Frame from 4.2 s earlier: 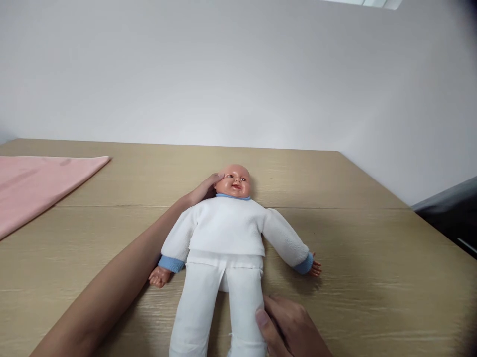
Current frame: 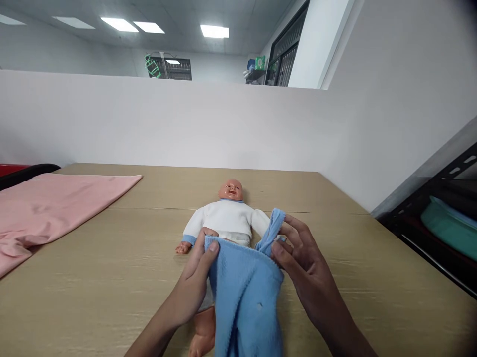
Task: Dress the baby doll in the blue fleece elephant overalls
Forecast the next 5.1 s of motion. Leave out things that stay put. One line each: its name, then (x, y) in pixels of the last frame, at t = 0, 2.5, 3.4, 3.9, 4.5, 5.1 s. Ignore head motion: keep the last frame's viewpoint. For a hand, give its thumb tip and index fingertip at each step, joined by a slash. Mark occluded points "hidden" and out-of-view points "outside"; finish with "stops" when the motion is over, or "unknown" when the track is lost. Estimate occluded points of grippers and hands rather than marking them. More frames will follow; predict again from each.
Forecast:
blue fleece elephant overalls: (247, 293) (261, 291) (260, 325) (250, 311) (271, 296) (295, 290)
left hand: (216, 241)/(219, 246) (231, 251)/(226, 232) (227, 302)/(229, 275) (211, 326)/(216, 290) (207, 261)/(186, 251) (263, 314)/(261, 301)
right hand: (274, 240)/(276, 216) (290, 254)/(261, 246) (270, 349)/(234, 286) (260, 289)/(246, 274) (313, 212)/(313, 211) (323, 196)/(319, 202)

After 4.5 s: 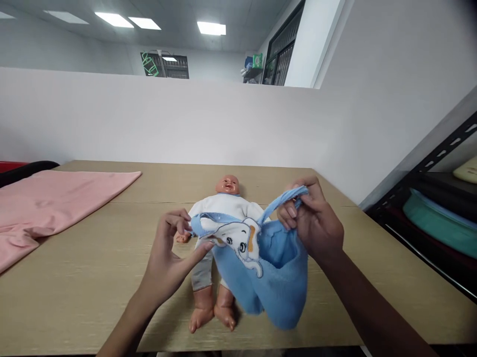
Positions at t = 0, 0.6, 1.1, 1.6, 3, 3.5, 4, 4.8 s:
baby doll: (224, 210) (224, 210) (224, 210) (224, 210) (224, 210) (224, 210) (216, 217) (223, 222)
blue fleece elephant overalls: (259, 263) (278, 255) (243, 287) (245, 298) (208, 322) (202, 314) (215, 291) (219, 278)
left hand: (206, 241)/(187, 232) (253, 279)/(251, 269) (248, 260)/(245, 248) (234, 298)/(234, 287) (199, 299)/(199, 292) (187, 305)/(193, 284) (188, 282)/(192, 265) (181, 263)/(188, 262)
right hand: (295, 194)/(295, 193) (301, 179)/(299, 185) (263, 283)/(270, 274) (253, 310)/(239, 284) (218, 305)/(203, 281) (211, 315)/(202, 279) (207, 285)/(205, 281) (235, 275)/(230, 267)

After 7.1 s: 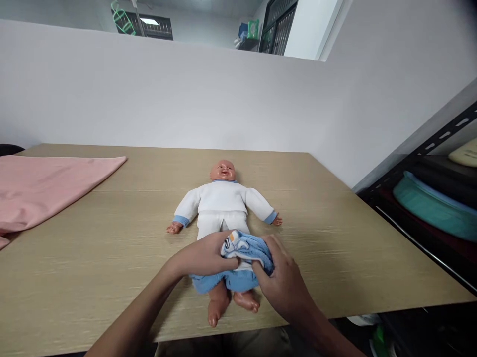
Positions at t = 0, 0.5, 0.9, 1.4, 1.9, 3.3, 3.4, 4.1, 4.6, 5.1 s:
blue fleece elephant overalls: (240, 262) (248, 280) (251, 288) (250, 295) (246, 285) (229, 262) (229, 260) (226, 232) stops
left hand: (239, 263)/(243, 255) (234, 278)/(244, 262) (241, 280)/(249, 260) (240, 281)/(248, 262) (242, 276)/(251, 252) (198, 268)/(200, 256) (199, 260)/(200, 251) (208, 211)/(205, 213) (201, 217)/(202, 217) (197, 205)/(202, 207)
right hand: (253, 262)/(252, 249) (264, 293)/(257, 282) (265, 306)/(264, 286) (264, 317)/(267, 305) (254, 302)/(255, 286) (253, 238)/(254, 240) (252, 232)/(252, 233) (243, 204)/(245, 208) (248, 216)/(242, 216) unknown

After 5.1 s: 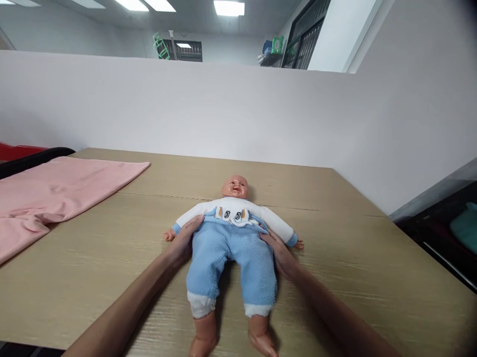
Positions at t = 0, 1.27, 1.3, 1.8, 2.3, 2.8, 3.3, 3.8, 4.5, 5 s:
left hand: (206, 218)/(211, 219) (211, 209)/(217, 213) (211, 209)/(217, 213) (214, 223)/(212, 228) (208, 214)/(212, 215) (205, 212)/(205, 212) (206, 214)/(206, 215) (191, 217)/(191, 215) unknown

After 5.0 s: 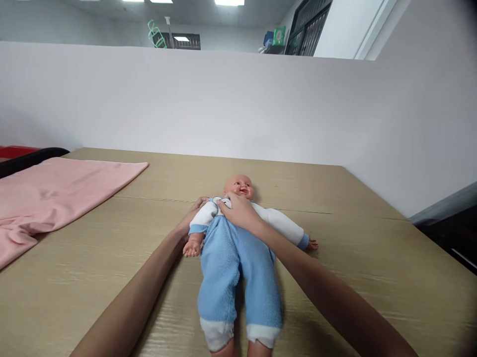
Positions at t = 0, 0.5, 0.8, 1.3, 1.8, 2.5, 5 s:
blue fleece elephant overalls: (238, 253) (243, 253) (243, 253) (245, 253) (245, 254) (244, 259) (248, 259)
right hand: (218, 201)/(223, 204) (230, 203)/(236, 203) (234, 202)/(239, 199) (242, 205)/(247, 206) (279, 230)/(276, 224) (302, 236)/(309, 219) (265, 209)/(265, 207)

